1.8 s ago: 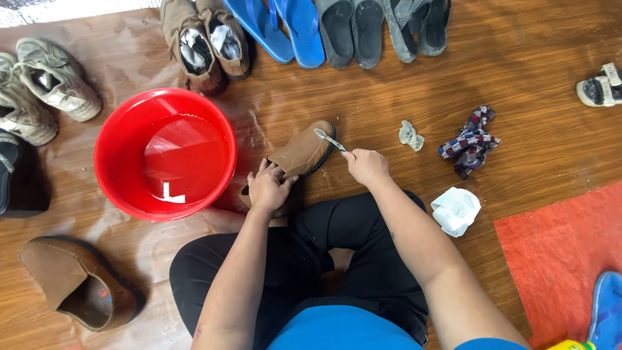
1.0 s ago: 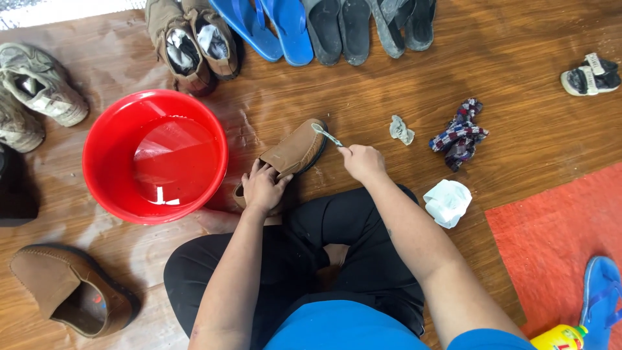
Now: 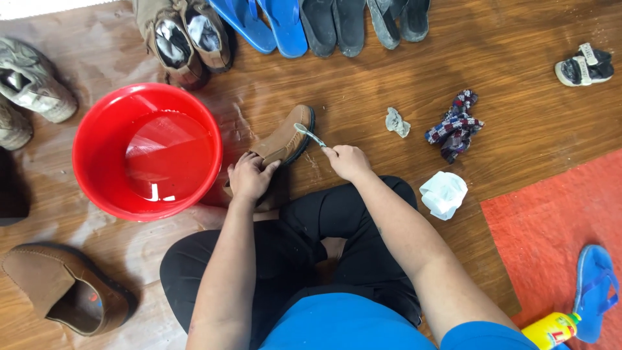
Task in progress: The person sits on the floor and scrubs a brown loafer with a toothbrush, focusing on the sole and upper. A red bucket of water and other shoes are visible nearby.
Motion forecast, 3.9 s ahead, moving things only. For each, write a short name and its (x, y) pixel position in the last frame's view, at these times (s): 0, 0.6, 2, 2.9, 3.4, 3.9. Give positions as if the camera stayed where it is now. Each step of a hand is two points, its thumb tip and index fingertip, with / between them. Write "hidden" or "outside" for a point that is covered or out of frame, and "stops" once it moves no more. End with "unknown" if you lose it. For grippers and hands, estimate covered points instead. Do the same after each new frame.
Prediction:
brown loafer: (279, 150) (269, 143) (270, 165) (267, 167) (271, 160) (277, 164)
toothbrush: (313, 137) (313, 130) (299, 149) (277, 165) (265, 173) (277, 158)
left hand: (279, 162)/(270, 163) (247, 147)/(252, 156) (232, 159)/(255, 177) (219, 159)/(256, 175) (241, 157)/(250, 177) (256, 155)/(264, 169)
right hand: (324, 150)/(332, 163) (325, 146)/(324, 139) (312, 166)/(301, 146) (296, 177)/(289, 173) (283, 186)/(278, 186) (299, 168)/(282, 154)

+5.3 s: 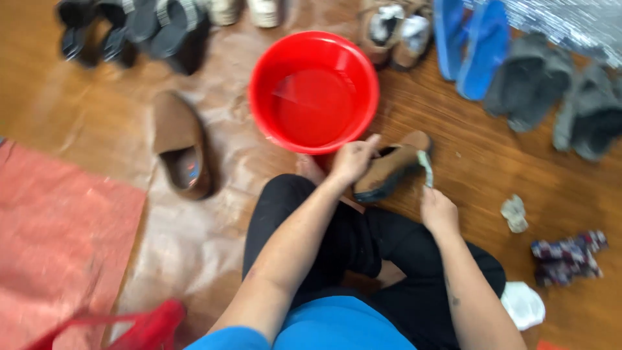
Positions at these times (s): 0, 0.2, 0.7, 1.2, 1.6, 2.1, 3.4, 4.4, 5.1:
brown loafer: (392, 166) (391, 164) (386, 168) (385, 167) (387, 165) (384, 167) (389, 173) (390, 180) (391, 181)
toothbrush: (428, 172) (393, 178) (416, 165) (381, 181) (389, 176) (411, 170) (426, 170) (432, 183) (421, 183)
left hand: (380, 137)/(380, 154) (376, 137)/(374, 152) (369, 139)/(368, 156) (366, 132)/(365, 150) (368, 132)/(368, 151) (368, 134)/(366, 151) (382, 158)/(375, 166) (381, 173)/(366, 166) (375, 204)/(357, 175)
right hand: (427, 188)/(424, 192) (397, 196)/(397, 208) (415, 183)/(411, 197) (388, 199)/(386, 206) (394, 194)/(390, 197) (413, 190)/(409, 193) (424, 186)/(418, 194) (432, 201)/(433, 195) (427, 200)/(428, 194)

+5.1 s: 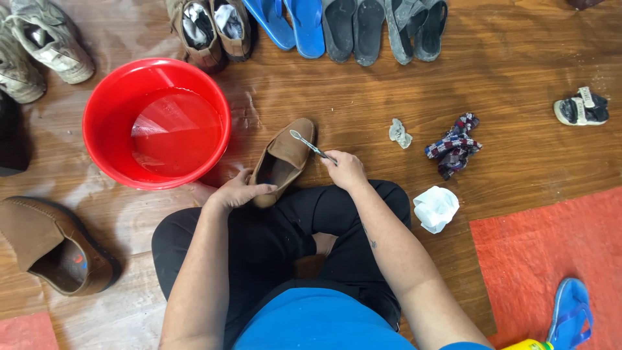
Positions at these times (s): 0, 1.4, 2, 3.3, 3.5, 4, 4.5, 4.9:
brown loafer: (284, 161) (261, 163) (261, 163) (261, 162) (261, 161) (260, 160) stops
toothbrush: (313, 148) (262, 194) (297, 157) (282, 155) (290, 148) (271, 165) (291, 149) (295, 145)
left hand: (278, 190)/(256, 172) (263, 189)/(233, 147) (260, 184)/(229, 146) (261, 186)/(224, 146) (261, 187)/(224, 145) (260, 184)/(222, 144) (260, 184)/(220, 145) (258, 181)/(217, 144)
right hand: (324, 159)/(325, 153) (283, 212)/(272, 194) (318, 181)/(311, 163) (302, 182)/(293, 162) (310, 173)/(298, 154) (291, 191)/(281, 169) (309, 177)/(299, 156) (309, 173)/(303, 152)

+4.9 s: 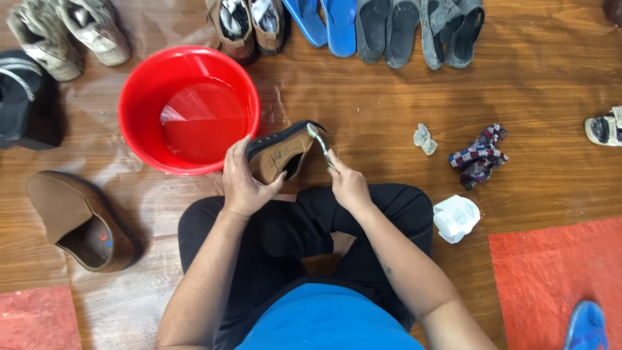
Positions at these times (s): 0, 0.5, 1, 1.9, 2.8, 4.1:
toothbrush: (321, 143) (304, 158) (306, 155) (307, 141) (326, 142) (304, 154)
left hand: (283, 175)/(249, 135) (269, 160)/(227, 137) (269, 156)/(232, 141) (255, 158)/(235, 148) (260, 155)/(239, 149) (262, 155)/(238, 153)
right hand: (333, 172)/(328, 150) (316, 178)/(315, 165) (321, 170)/(320, 163) (316, 166)/(316, 149) (334, 167)/(329, 163) (315, 174)/(312, 167)

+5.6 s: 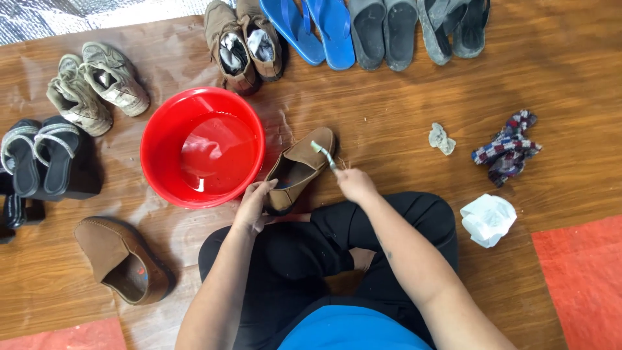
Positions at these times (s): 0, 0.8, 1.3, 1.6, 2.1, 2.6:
toothbrush: (327, 156) (340, 157) (321, 156) (335, 145) (324, 157) (315, 164)
left hand: (278, 177)/(268, 181) (275, 184)/(258, 184) (286, 198)/(267, 180) (287, 194)/(267, 178) (284, 192)/(266, 181) (278, 190)/(266, 182)
right hand: (335, 172)/(336, 184) (350, 171)/(360, 178) (329, 173)/(335, 182) (344, 163)/(348, 171) (335, 176)/(335, 186) (323, 176)/(339, 192)

